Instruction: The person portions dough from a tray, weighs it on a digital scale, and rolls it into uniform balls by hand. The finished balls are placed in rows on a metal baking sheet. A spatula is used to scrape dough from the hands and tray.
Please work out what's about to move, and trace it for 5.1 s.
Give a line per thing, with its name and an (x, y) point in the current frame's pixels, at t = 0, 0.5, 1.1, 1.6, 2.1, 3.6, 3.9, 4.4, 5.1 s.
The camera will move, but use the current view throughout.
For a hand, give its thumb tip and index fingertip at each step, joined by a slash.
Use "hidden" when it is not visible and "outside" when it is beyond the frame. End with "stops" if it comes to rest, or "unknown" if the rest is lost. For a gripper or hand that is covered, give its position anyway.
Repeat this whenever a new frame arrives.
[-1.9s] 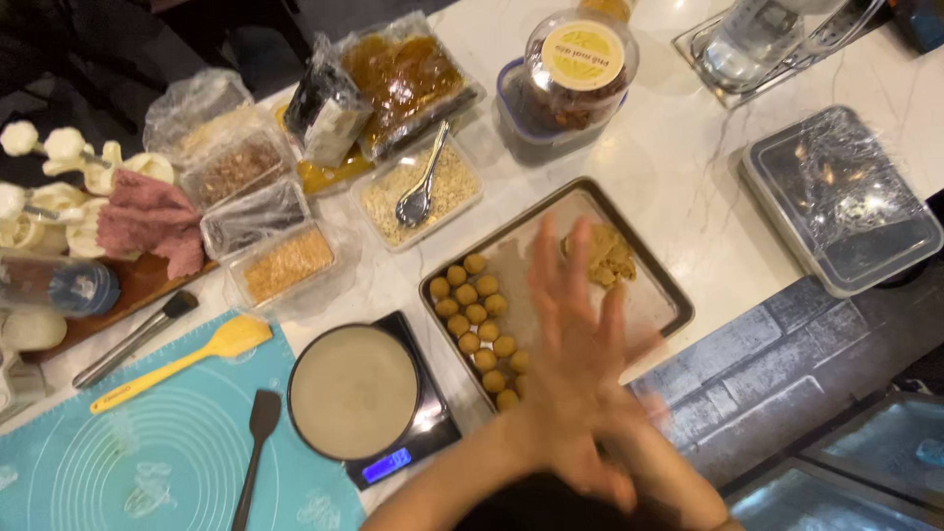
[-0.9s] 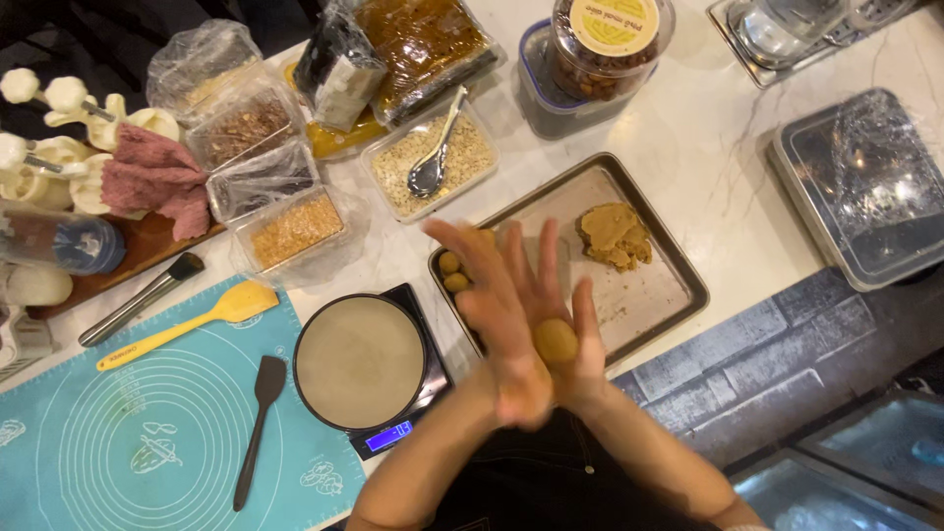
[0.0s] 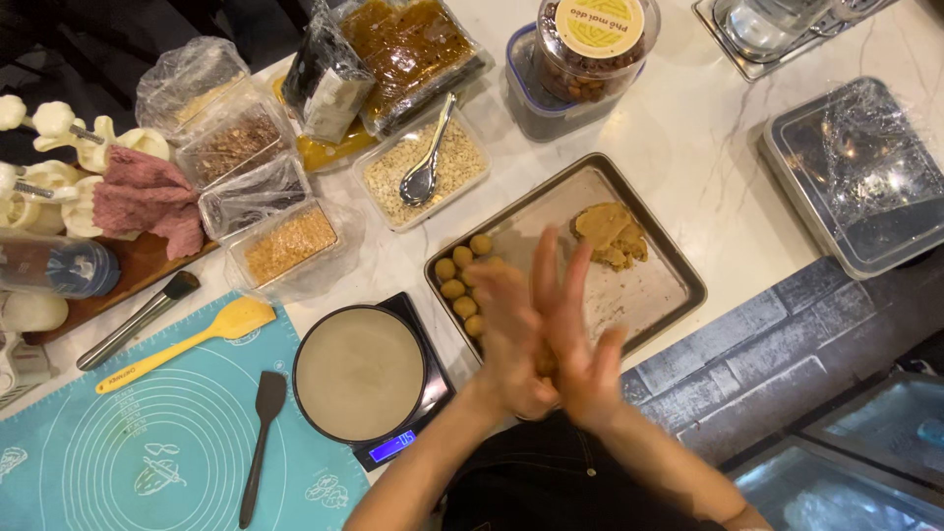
small brown dough ball: (544, 358) (544, 368) (543, 379) (544, 375) (555, 366) (557, 392) (571, 398) (543, 350) (514, 300)
left hand: (573, 416)/(547, 331) (550, 474)/(510, 296) (528, 382)/(495, 315) (517, 454)/(496, 345) (527, 480)/(514, 393) (491, 455)/(457, 362) (552, 492)/(534, 401) (581, 469)/(611, 378) (373, 403)/(314, 351)
right hand: (629, 326)/(581, 236) (635, 302)/(591, 212) (615, 351)/(558, 252) (637, 350)/(596, 261) (609, 331)/(568, 261) (610, 353)/(569, 273) (634, 331)/(605, 255) (603, 300)/(551, 265) (590, 276)/(553, 260)

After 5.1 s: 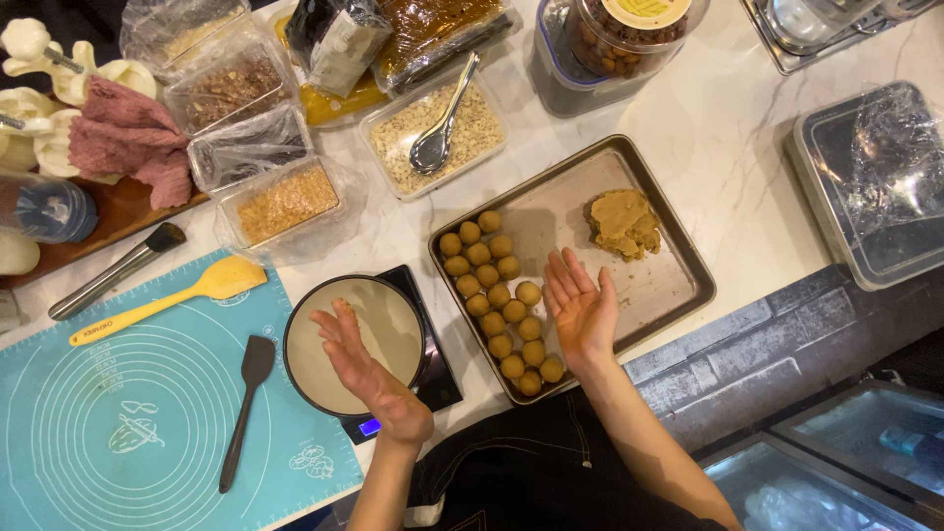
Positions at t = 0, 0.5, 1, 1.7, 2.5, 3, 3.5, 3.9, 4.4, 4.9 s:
black silicone spatula: (243, 410) (243, 410) (243, 410) (235, 408) (585, 361) (631, 326) (642, 299) (657, 308) (664, 299) (659, 278)
left hand: (386, 396)/(325, 339) (339, 372)/(257, 361) (249, 418)/(227, 404) (238, 418)/(226, 416) (560, 385)/(605, 328) (619, 357)/(651, 288) (641, 333)/(660, 260) (654, 349)/(675, 279) (664, 325)/(686, 261) (651, 307)/(682, 240)
right hand: (606, 271)/(567, 250) (586, 258)/(559, 234) (625, 268)/(581, 238) (654, 257)/(589, 224) (865, 297)/(851, 208) (897, 245)/(869, 148) (864, 229)/(851, 126) (914, 174)/(873, 96) (905, 170)/(853, 97) (837, 156)/(777, 107)

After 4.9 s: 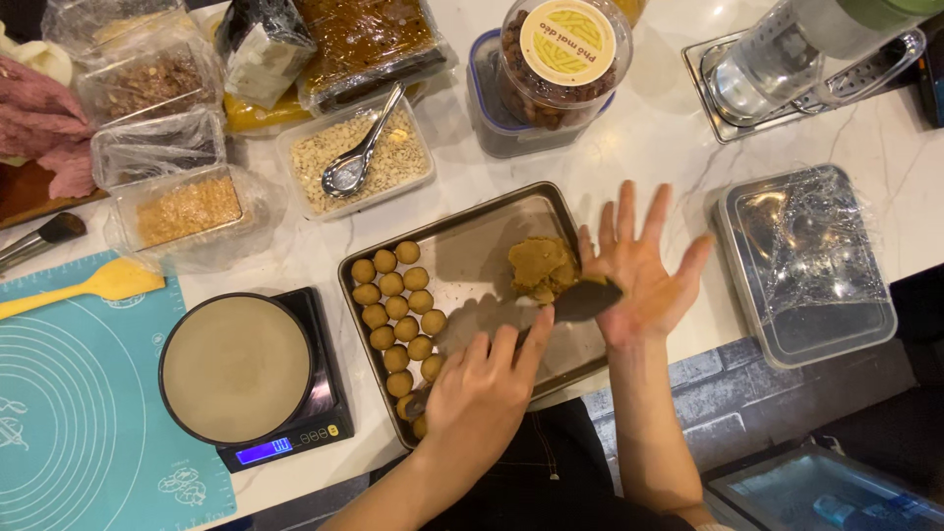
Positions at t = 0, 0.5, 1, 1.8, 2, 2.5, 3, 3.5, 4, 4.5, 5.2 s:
black silicone spatula: (516, 342) (529, 354) (530, 358) (532, 363) (534, 366) (497, 315) (464, 308) (467, 303) (487, 305) (530, 363) (531, 354)
left hand: (510, 368)/(540, 307) (521, 379)/(552, 322) (519, 388)/(554, 326) (522, 407)/(553, 329) (527, 403)/(554, 332) (504, 311)/(512, 288) (475, 309)/(481, 291) (468, 319)/(484, 274) (496, 311)/(503, 280) (523, 394)/(548, 335) (530, 382)/(552, 325)
right hand: (716, 239)/(664, 184) (666, 229)/(605, 193) (674, 230)/(616, 186) (737, 261)/(703, 175) (743, 269)/(701, 181) (747, 276)/(726, 193) (733, 287)/(707, 223) (711, 286)/(651, 237) (677, 269)/(610, 233) (698, 291)/(642, 220) (710, 293)/(664, 218)

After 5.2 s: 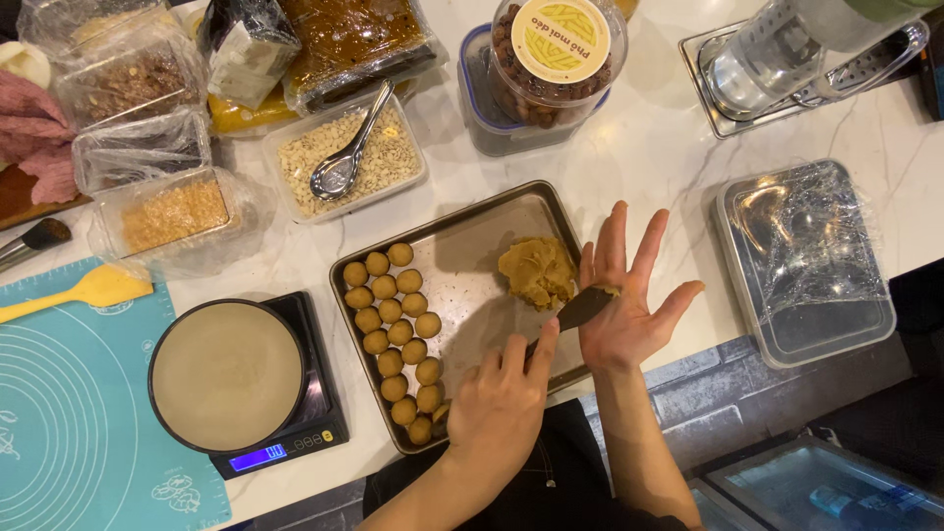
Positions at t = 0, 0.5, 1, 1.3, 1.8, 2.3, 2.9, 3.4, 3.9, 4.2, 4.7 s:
black silicone spatula: (527, 353) (526, 332) (523, 310) (527, 318) (512, 288) (506, 288) (507, 292) (480, 299) (463, 321) (459, 322) (505, 356)
left hand: (525, 381)/(547, 323) (522, 361)/(543, 303) (517, 339)/(536, 281) (526, 346)/(546, 288) (513, 325)/(531, 258) (506, 324)/(524, 259) (508, 326)/(526, 263) (497, 290)/(506, 274) (473, 319)/(479, 305) (472, 324)/(477, 306) (501, 383)/(522, 322)
right hand: (707, 289)/(660, 211) (698, 289)/(655, 211) (682, 292)/(634, 218) (698, 287)/(651, 213) (698, 287)/(648, 212) (691, 297)/(667, 217) (705, 264)/(641, 212) (714, 278)/(650, 223) (710, 277)/(652, 228) (717, 282)/(666, 227) (676, 321)/(676, 229)

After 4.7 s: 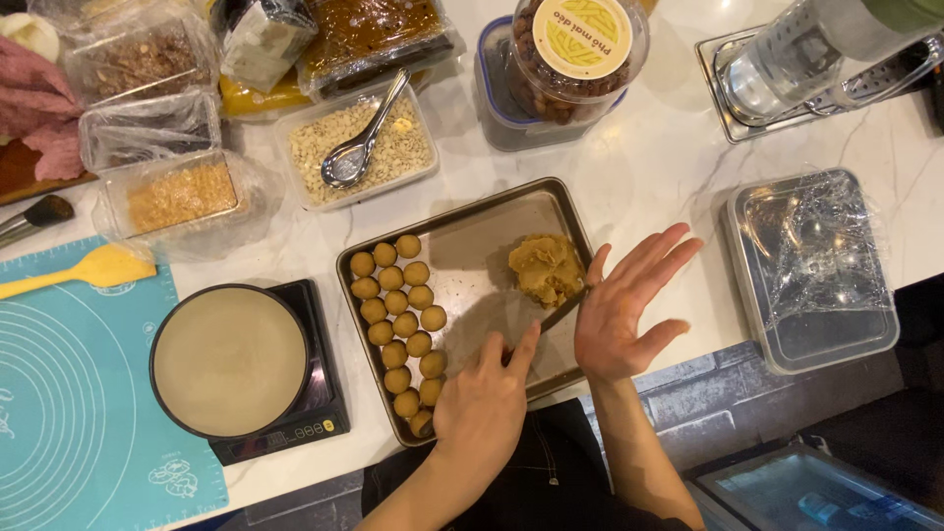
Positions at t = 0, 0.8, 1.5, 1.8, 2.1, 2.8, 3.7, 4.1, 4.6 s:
black silicone spatula: (512, 354) (518, 340) (518, 317) (519, 330) (517, 337) (517, 340) (515, 343) (509, 343) (474, 315)
left hand: (506, 381)/(530, 321) (518, 362)/(532, 306) (517, 348)/(529, 287) (517, 351)/(533, 290) (514, 358)/(532, 300) (505, 368)/(541, 312) (506, 370)/(540, 310) (493, 371)/(530, 316) (485, 309)/(492, 293)
right hand: (689, 325)/(690, 235) (600, 360)/(650, 266) (707, 333)/(710, 240) (682, 345)/(709, 252) (576, 361)/(649, 281) (626, 263)/(530, 256) (617, 272)/(613, 237) (607, 280)/(669, 242) (631, 278)/(717, 246)

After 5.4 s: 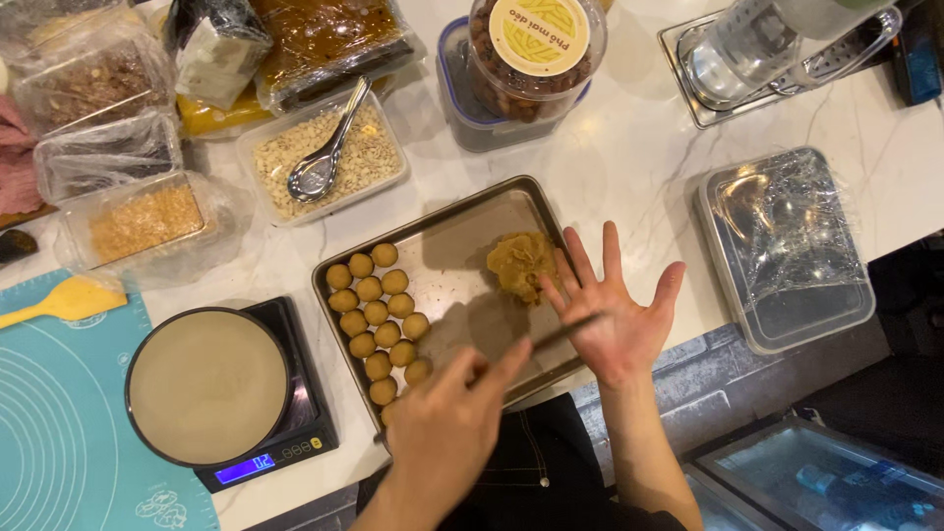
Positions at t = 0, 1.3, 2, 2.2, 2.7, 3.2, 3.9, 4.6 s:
black silicone spatula: (501, 366) (526, 384) (526, 372) (526, 367) (516, 358) (533, 355) (508, 300) (524, 333)
left hand: (492, 388)/(521, 340) (521, 409)/(551, 346) (527, 399)/(551, 338) (527, 398)/(552, 336) (516, 392)/(542, 329) (535, 382)/(556, 318) (518, 319)/(532, 261) (523, 359)/(547, 296)
right hand: (685, 267)/(609, 222) (758, 334)/(675, 212) (729, 309)/(650, 206) (717, 324)/(672, 209) (781, 314)/(665, 205) (747, 332)/(683, 213) (740, 318)/(666, 219) (719, 310)/(630, 218)

